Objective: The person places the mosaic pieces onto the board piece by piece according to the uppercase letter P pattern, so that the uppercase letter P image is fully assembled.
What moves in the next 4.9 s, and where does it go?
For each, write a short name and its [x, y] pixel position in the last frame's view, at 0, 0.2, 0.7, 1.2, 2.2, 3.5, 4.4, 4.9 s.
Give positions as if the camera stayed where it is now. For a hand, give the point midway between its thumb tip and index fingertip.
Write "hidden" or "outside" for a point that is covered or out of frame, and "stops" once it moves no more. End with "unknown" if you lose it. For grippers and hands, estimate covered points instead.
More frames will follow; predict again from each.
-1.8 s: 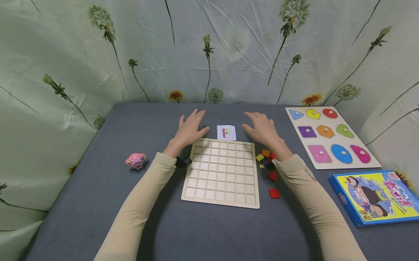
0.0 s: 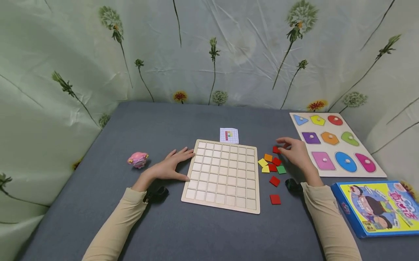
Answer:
red square tile: [276, 150] [276, 150] [276, 151] [276, 150] [276, 149] [265, 150] [251, 151] [243, 150]
right hand: [278, 146] [277, 148] [277, 152] [277, 152] [276, 149] [263, 151] [249, 151] [241, 151]

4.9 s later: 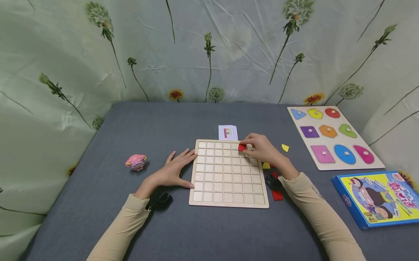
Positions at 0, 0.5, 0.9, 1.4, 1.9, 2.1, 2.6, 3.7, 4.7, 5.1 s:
red square tile: [242, 147] [234, 149] [229, 151] [225, 152] [221, 152] stops
right hand: [240, 149] [231, 150] [226, 151] [223, 153] [218, 154] [217, 154] [217, 152] [245, 151] [265, 151] [275, 153]

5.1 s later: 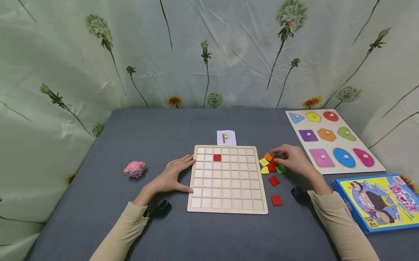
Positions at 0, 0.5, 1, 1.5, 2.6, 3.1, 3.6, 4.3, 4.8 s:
red square tile: [274, 162] [274, 162] [274, 160] [275, 161] [275, 161] [269, 159] [263, 159] [249, 159] [241, 160]
right hand: [273, 157] [276, 160] [275, 162] [275, 163] [275, 163] [270, 162] [262, 161] [249, 160] [239, 161]

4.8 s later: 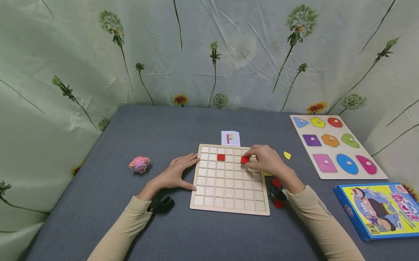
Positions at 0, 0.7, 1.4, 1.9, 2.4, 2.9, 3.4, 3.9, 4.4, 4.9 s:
red square tile: [245, 160] [233, 163] [223, 165] stops
right hand: [243, 161] [231, 164] [222, 166] [219, 166] [217, 166] [225, 162] [238, 162] [250, 164] [262, 165] [270, 168]

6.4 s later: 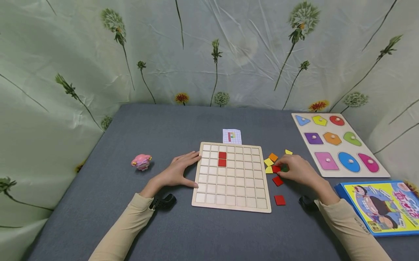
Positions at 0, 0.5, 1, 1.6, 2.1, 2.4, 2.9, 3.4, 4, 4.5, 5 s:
red square tile: [276, 169] [274, 167] [268, 166] [259, 166] [251, 167] [246, 167] [240, 169] [233, 170] [227, 170] [223, 170] [222, 171]
right hand: [276, 171] [274, 170] [268, 169] [258, 168] [249, 169] [245, 169] [238, 171] [232, 172] [225, 173] [221, 173] [219, 173]

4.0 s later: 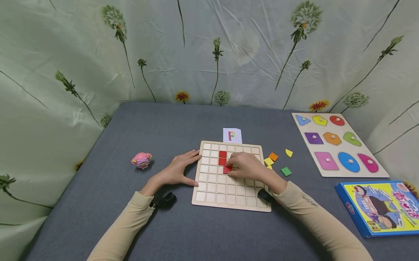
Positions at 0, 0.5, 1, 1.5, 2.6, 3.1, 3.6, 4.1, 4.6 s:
right hand: [226, 172] [221, 172] [220, 172] [228, 170] [253, 172] [261, 172] [271, 175] [275, 180] [275, 182]

